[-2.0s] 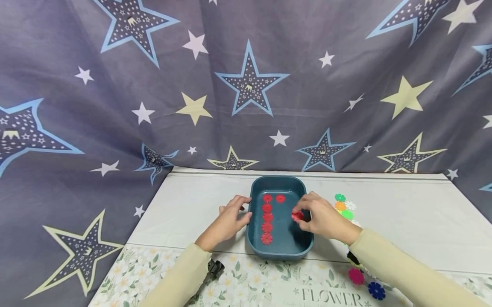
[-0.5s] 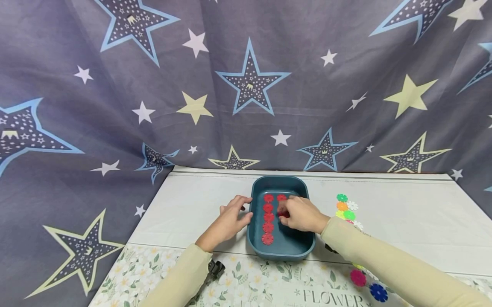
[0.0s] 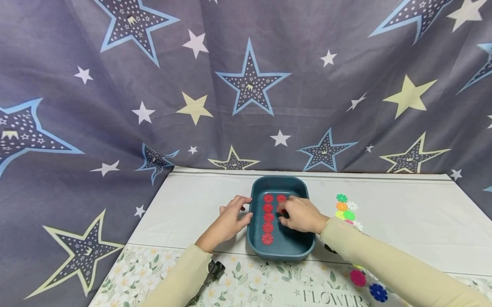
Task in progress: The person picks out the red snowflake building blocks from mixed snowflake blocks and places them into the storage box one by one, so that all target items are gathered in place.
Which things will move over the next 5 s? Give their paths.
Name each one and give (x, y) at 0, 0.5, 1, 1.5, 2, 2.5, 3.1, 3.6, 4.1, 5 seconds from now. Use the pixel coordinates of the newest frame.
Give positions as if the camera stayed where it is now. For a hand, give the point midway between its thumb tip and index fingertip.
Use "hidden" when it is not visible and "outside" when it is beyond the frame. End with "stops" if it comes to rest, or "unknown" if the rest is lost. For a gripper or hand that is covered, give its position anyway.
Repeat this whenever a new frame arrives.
red snowflake block: hidden hidden (375, 250) (381, 250) (377, 249) (376, 247) (338, 226) (293, 215) (284, 222) (284, 218)
right hand: (274, 215) (287, 210) (351, 247) (368, 255) (364, 252) (364, 250) (329, 228) (285, 218) (278, 224) (278, 223)

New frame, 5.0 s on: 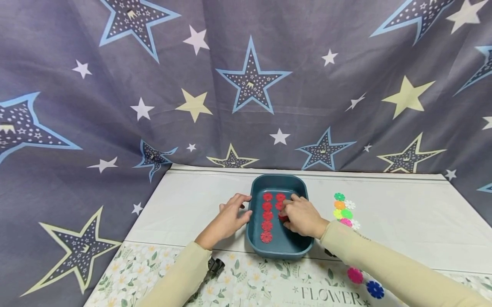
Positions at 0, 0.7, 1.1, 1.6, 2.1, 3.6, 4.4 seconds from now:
red snowflake block: hidden hidden (382, 254) (382, 254) (381, 253) (291, 222) (284, 228)
right hand: (277, 221) (312, 197) (353, 219) (372, 255) (370, 255) (283, 225) (279, 232)

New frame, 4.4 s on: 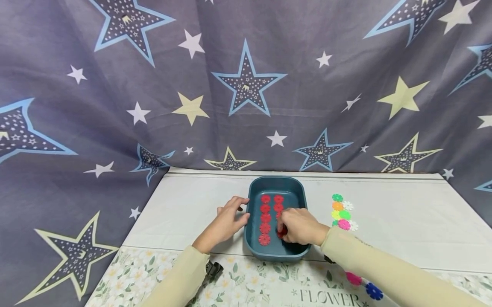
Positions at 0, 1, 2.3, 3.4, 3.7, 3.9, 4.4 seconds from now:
red snowflake block: hidden hidden (367, 254) (375, 247) (376, 246) (375, 246) (365, 234)
right hand: (277, 234) (277, 218) (357, 249) (363, 245) (368, 249) (366, 249) (355, 236)

